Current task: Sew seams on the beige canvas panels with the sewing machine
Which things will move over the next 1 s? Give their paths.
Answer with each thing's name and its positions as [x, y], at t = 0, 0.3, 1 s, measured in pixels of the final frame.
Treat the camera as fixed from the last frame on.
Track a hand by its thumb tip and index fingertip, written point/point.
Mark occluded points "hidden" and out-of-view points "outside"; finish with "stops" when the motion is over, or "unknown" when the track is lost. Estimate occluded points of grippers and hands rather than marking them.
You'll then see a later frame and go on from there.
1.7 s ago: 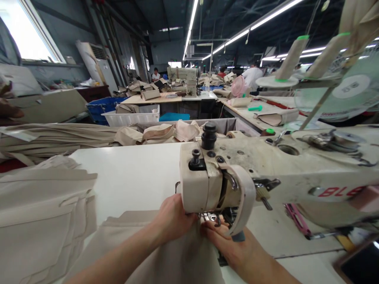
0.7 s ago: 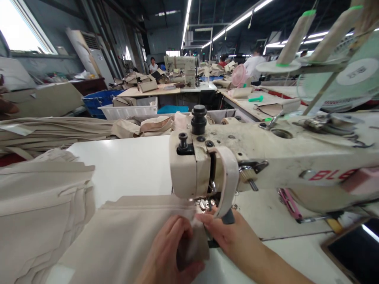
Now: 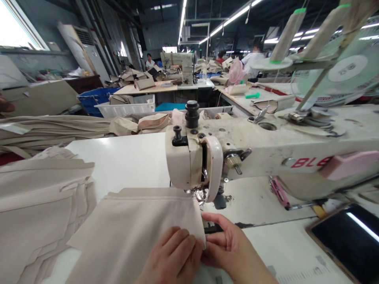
left hand: [199, 248]/[203, 249] [199, 250]/[204, 251] [193, 233]/[195, 235]
right hand: [197, 241]/[198, 221] [195, 244]/[198, 223] [202, 247]/[193, 250]

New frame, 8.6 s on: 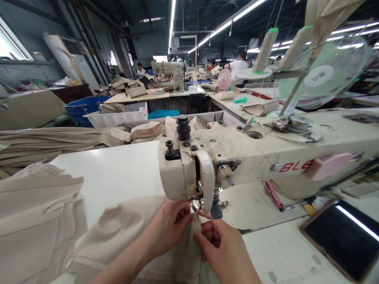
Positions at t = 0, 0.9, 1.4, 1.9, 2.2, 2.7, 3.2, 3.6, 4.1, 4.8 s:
beige canvas panel: [136, 235] [137, 232] [134, 227] [135, 227] [137, 215] [136, 212] [135, 210] [136, 209] [136, 212] [136, 212]
left hand: [190, 217]/[189, 222] [186, 204]/[186, 217] [188, 222]/[186, 214] [189, 233]/[198, 232] [186, 215]/[190, 221] [184, 217]/[190, 219] unknown
right hand: [197, 239]/[192, 223] [203, 236]/[189, 235] [209, 237]/[192, 227] [210, 251]/[190, 239] [213, 242]/[186, 223] [216, 240]/[191, 218] [212, 238]/[189, 218] [213, 237]/[191, 221] [214, 232]/[192, 217] [217, 226]/[192, 215]

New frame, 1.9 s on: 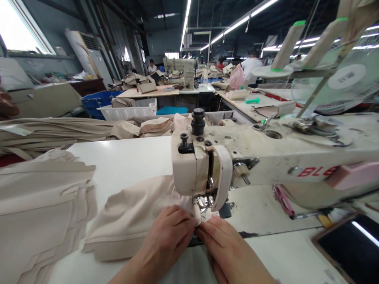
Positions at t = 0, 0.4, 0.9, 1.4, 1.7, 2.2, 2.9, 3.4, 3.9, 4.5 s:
beige canvas panel: [141, 216] [144, 205] [142, 202] [142, 200] [142, 199] [143, 202] [143, 203] [139, 203] [141, 201] [142, 196]
left hand: [194, 228]/[202, 228] [191, 211]/[195, 217] [188, 212]/[195, 215] unknown
right hand: [214, 249]/[193, 234] [216, 241]/[191, 218] [220, 239]/[196, 214] [216, 236]/[193, 214] [217, 235]/[196, 217] [219, 231]/[197, 213] [221, 225]/[197, 211] [224, 226]/[195, 207] [225, 228]/[203, 215] [225, 230]/[202, 214]

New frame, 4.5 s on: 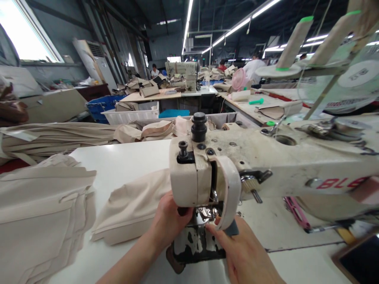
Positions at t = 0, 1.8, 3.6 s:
beige canvas panel: [142, 205] [131, 269] [163, 271]
left hand: [189, 205]/[191, 210] [152, 267]/[149, 277] outside
right hand: [231, 244]/[206, 226] [232, 248]/[206, 233] outside

